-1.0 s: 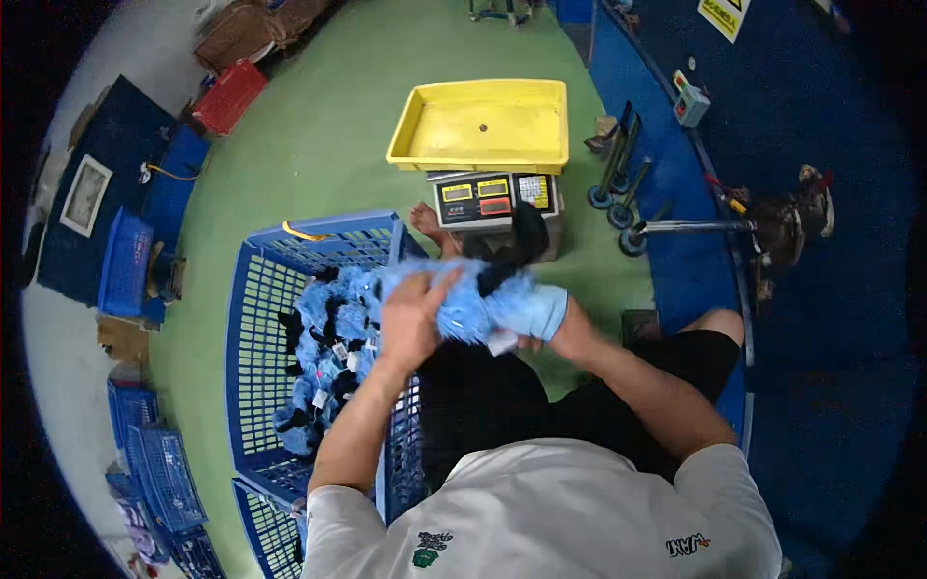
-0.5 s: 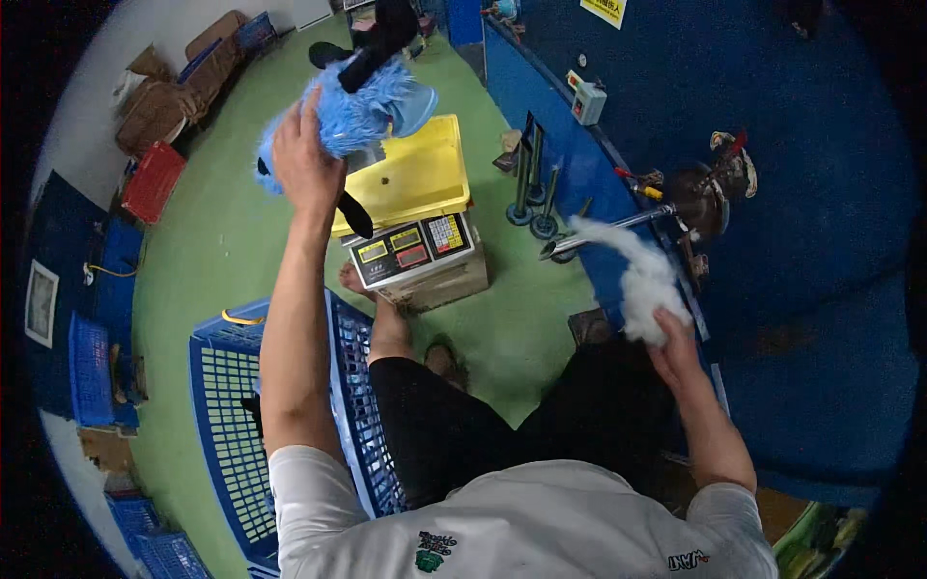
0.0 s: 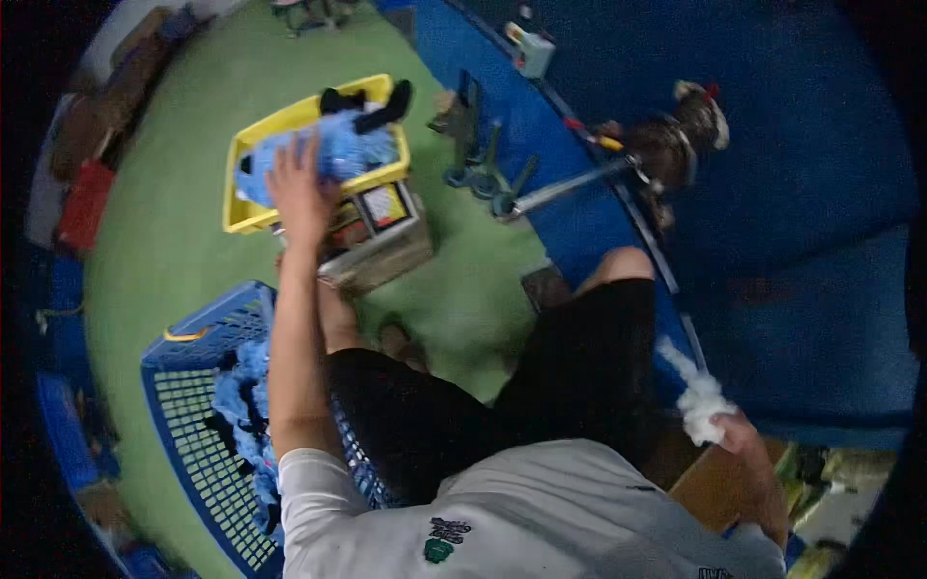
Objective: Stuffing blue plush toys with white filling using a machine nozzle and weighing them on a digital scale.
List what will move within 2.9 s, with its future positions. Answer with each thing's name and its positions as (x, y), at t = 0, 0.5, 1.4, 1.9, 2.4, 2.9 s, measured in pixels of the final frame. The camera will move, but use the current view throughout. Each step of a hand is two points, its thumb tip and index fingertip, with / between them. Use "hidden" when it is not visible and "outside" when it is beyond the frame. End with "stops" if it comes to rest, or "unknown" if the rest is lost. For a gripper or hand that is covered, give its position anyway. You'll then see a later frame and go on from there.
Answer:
blue furry plush toy: (322, 153) (315, 157) (315, 157) (314, 154) (367, 242) (353, 344)
clump of white stuffing: (701, 401) (720, 510) hidden hidden hidden hidden
left hand: (320, 180)/(312, 134) (399, 283)/(394, 258) (285, 197)/(262, 205) (288, 188)/(280, 200) (305, 304)/(302, 291) (388, 387)/(337, 357)
right hand: (716, 423)/(698, 397) (714, 500)/(719, 493) (564, 318)/(562, 312) (533, 323)/(531, 316) (435, 283)/(454, 152) (386, 373)/(369, 297)

